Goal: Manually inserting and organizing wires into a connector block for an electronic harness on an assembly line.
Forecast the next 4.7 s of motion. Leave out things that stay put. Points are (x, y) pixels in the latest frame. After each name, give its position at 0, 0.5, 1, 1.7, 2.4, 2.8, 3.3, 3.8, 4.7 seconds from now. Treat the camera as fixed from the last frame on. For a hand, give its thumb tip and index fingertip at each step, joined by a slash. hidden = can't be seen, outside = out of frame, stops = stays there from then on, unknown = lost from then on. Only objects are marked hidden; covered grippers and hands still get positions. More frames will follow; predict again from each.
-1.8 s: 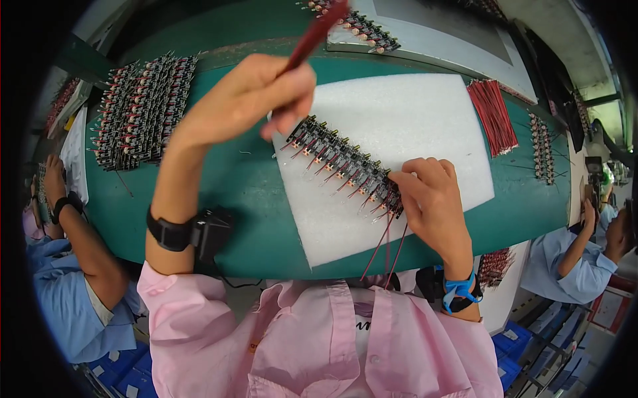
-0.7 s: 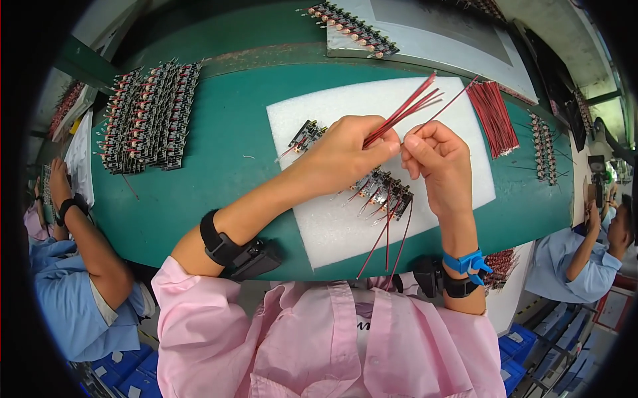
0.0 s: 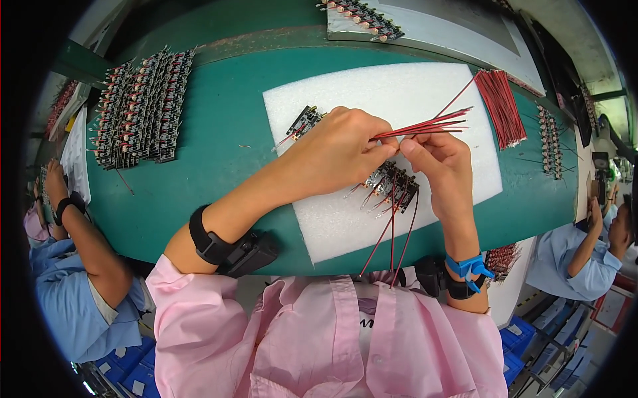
bundle of red wires: (411, 129) (393, 113) (391, 110) (392, 113) (391, 109) (371, 81) (356, 65) (319, 61) (328, 62)
single red wire: (442, 111) (437, 124) (435, 119) (435, 118) (427, 114) (419, 112) (411, 118) (398, 161) (387, 209)
left hand: (392, 150)/(385, 150) (383, 141)/(365, 145) (385, 129)/(360, 137) (387, 131)/(364, 141) (384, 128)/(363, 138) (373, 109)/(367, 120) (360, 103)/(361, 116) (340, 67)/(357, 91) (358, 70)/(384, 88)
right hand: (403, 143)/(403, 146) (398, 156)/(402, 158) (396, 157)/(400, 158) (395, 156)/(402, 158) (398, 154)/(402, 153) (396, 155)/(399, 152) (395, 158)/(396, 155) (397, 165)/(394, 157) (403, 133)/(402, 139)

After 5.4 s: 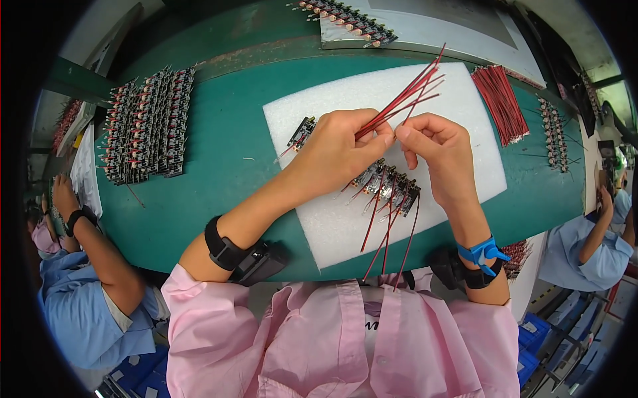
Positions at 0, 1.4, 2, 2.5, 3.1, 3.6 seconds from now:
bundle of red wires: (391, 107) (371, 84) stops
single red wire: (422, 93) (415, 105) stops
left hand: (390, 141)/(383, 145) (379, 103)/(354, 127) stops
right hand: (400, 132)/(399, 136) (387, 150)/(394, 154) (387, 151)/(393, 156) (388, 153)/(395, 155) (386, 150)/(394, 155) (385, 148)/(394, 153)

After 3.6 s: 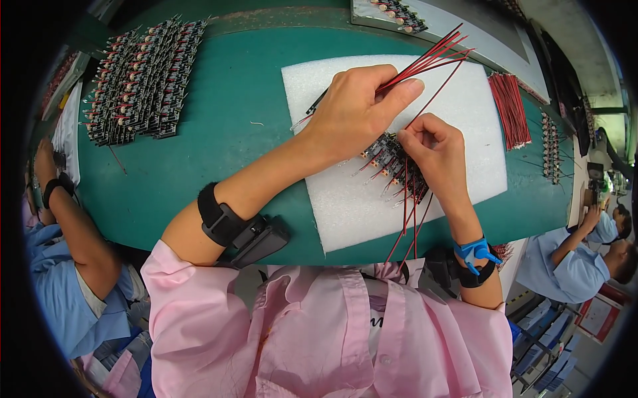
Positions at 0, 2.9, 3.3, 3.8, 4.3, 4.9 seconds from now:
bundle of red wires: (412, 69) (413, 67) (392, 41) (351, 40) (383, 52) (404, 66)
single red wire: (438, 93) (444, 108) (425, 129) (380, 198) stops
left hand: (416, 88)/(384, 106) (417, 86)/(385, 103) (396, 64)/(385, 89) (366, 44)/(386, 67) (391, 65)/(417, 82) (406, 86)/(404, 98)
right hand: (402, 133)/(410, 139) (404, 138)/(409, 138) (405, 147)/(405, 142) (412, 127)/(410, 123) (388, 104)/(390, 116) (425, 99)/(422, 105)

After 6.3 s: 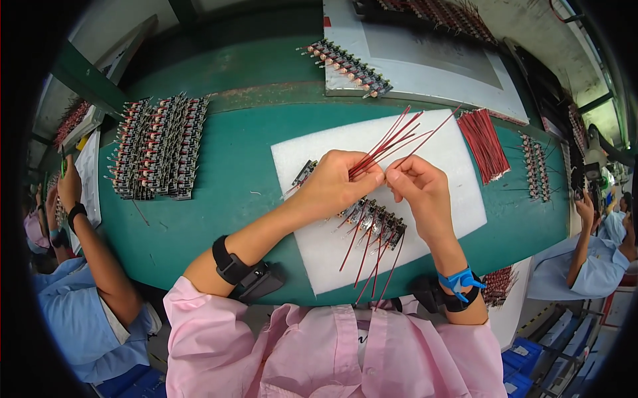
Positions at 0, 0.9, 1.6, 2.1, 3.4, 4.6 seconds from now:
bundle of red wires: (377, 152) (370, 153) (371, 161) (346, 123) (349, 126) (353, 125)
single red wire: (423, 142) (426, 146) (411, 155) (389, 148) (394, 152) (394, 152)
left hand: (383, 177)/(376, 183) (382, 180)/(378, 183) (368, 181)/(358, 184) (355, 135)/(339, 153) (357, 138)/(346, 152) (358, 139)/(345, 154)
right hand: (389, 171)/(389, 178) (389, 173)/(389, 180) (377, 179)/(379, 184) (368, 187)/(375, 191) stops

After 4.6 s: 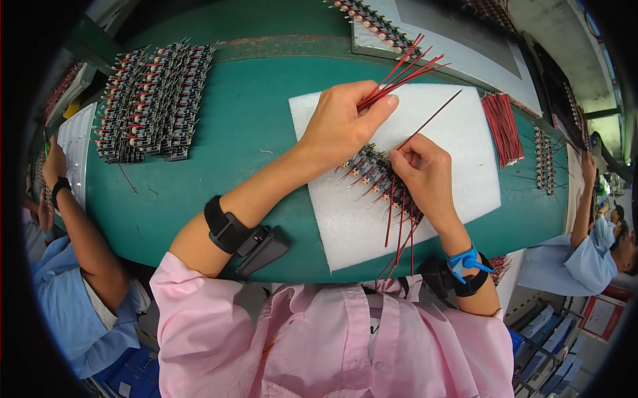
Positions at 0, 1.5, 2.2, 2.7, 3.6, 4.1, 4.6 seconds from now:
bundle of red wires: (390, 85) (349, 38) (336, 6) (392, 22) (394, 99) (397, 116) (390, 122)
single red wire: (429, 120) hidden hidden hidden (361, 220) stops
single red wire: hidden hidden hidden hidden (453, 85) (444, 89) (446, 126)
left hand: (394, 101)/(376, 116) (374, 39)/(389, 76) (362, 12)/(406, 46) (420, 37)/(448, 79) (402, 127)/(391, 135) (397, 145)/(387, 152) (394, 155)/(382, 159)
right hand: (394, 154)/(402, 159) (422, 146)/(421, 150) (411, 95)/(402, 105) (420, 84)/(418, 94) (411, 119)/(412, 129) (409, 133)/(411, 140) (402, 157)/(403, 161)

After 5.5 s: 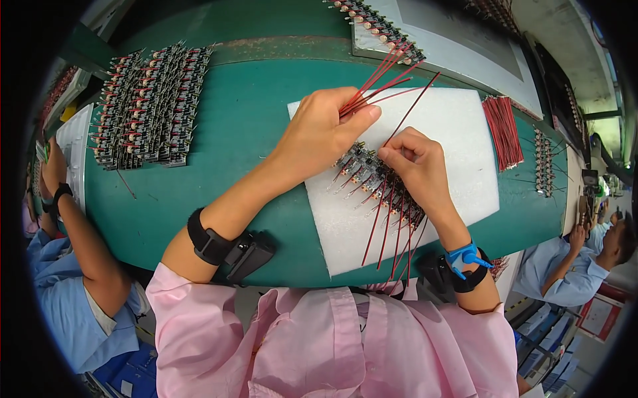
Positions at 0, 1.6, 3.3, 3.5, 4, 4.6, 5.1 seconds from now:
bundle of red wires: (369, 92) hidden (324, 62) (325, 62) (324, 60) stops
single red wire: (411, 109) (410, 111) (373, 126) (383, 124) (374, 120) (394, 111) (379, 126)

